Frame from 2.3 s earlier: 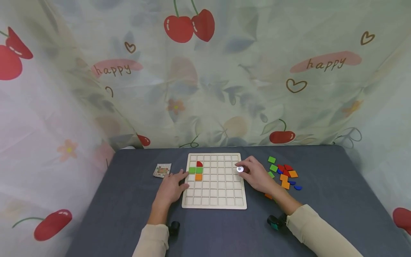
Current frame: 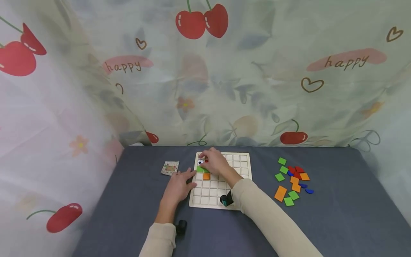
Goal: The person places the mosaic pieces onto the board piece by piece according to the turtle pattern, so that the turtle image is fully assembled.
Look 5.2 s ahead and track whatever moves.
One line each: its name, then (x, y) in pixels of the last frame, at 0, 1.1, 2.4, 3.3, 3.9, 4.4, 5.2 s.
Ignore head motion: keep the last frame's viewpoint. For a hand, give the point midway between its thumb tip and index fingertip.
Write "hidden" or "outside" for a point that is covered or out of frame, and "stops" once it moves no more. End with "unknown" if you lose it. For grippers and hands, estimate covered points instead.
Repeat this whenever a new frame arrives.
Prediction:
green square tile: (279, 177) (279, 177) (279, 177) (279, 177) (280, 177) (278, 177) (249, 172)
right hand: (200, 160) (209, 160) (238, 173) (271, 172) (276, 176) (274, 177) (247, 171)

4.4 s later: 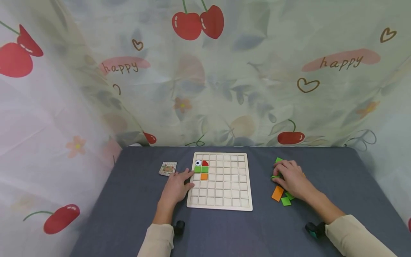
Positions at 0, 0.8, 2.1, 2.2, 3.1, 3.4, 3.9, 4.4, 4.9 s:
green square tile: (275, 176) (246, 172) (211, 174) stops
right hand: (272, 177) (244, 171) (211, 173) (210, 173) (210, 175) (211, 174) (219, 167) (235, 163) (258, 162)

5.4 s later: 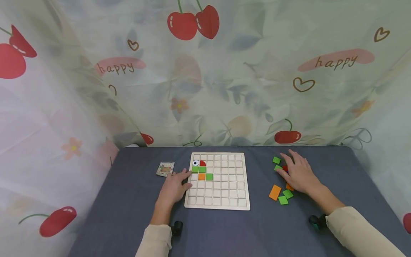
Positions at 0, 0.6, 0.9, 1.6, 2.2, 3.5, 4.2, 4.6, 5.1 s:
red quarter-circle tile: (285, 168) (286, 167) (286, 169) (275, 160) (249, 164) (211, 169) stops
right hand: (276, 161) (282, 167) (283, 168) (269, 160) (246, 164) (211, 166) (209, 168) (209, 167) (217, 164)

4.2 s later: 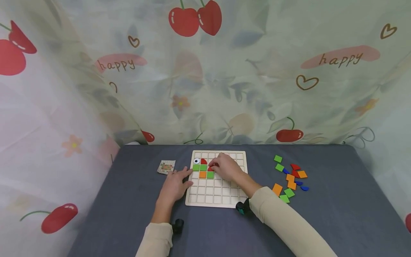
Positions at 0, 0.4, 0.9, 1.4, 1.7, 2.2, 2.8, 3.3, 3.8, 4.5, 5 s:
green square tile: (278, 158) (278, 158) (278, 158) (278, 158) (278, 158) (278, 158) (278, 158) (277, 159) (264, 158) (233, 168) (217, 179)
right hand: (210, 166) (210, 165) (218, 162) (236, 162) (247, 162) (263, 159) (274, 156) (274, 158) (262, 158) (231, 167) (216, 175)

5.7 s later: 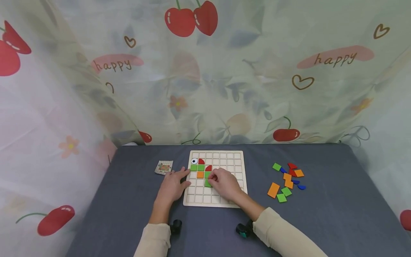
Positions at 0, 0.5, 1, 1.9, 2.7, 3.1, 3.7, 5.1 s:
green square tile: (277, 166) (277, 166) (277, 166) (277, 166) (277, 166) (277, 166) (276, 167) (231, 166)
right hand: (208, 178) (208, 179) (209, 179) (217, 173) (251, 167) (267, 164) (275, 167) (230, 165)

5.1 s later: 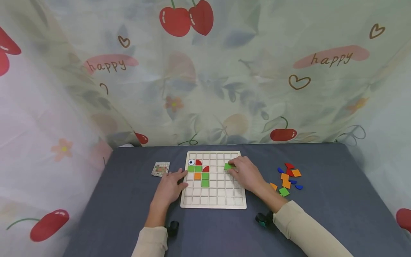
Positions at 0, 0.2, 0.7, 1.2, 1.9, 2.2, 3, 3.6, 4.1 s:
green square tile: (229, 166) (219, 167) (214, 168) stops
right hand: (227, 166) (219, 166) (214, 167) (213, 167) (214, 168) (218, 170) (251, 172) (268, 182) (268, 184)

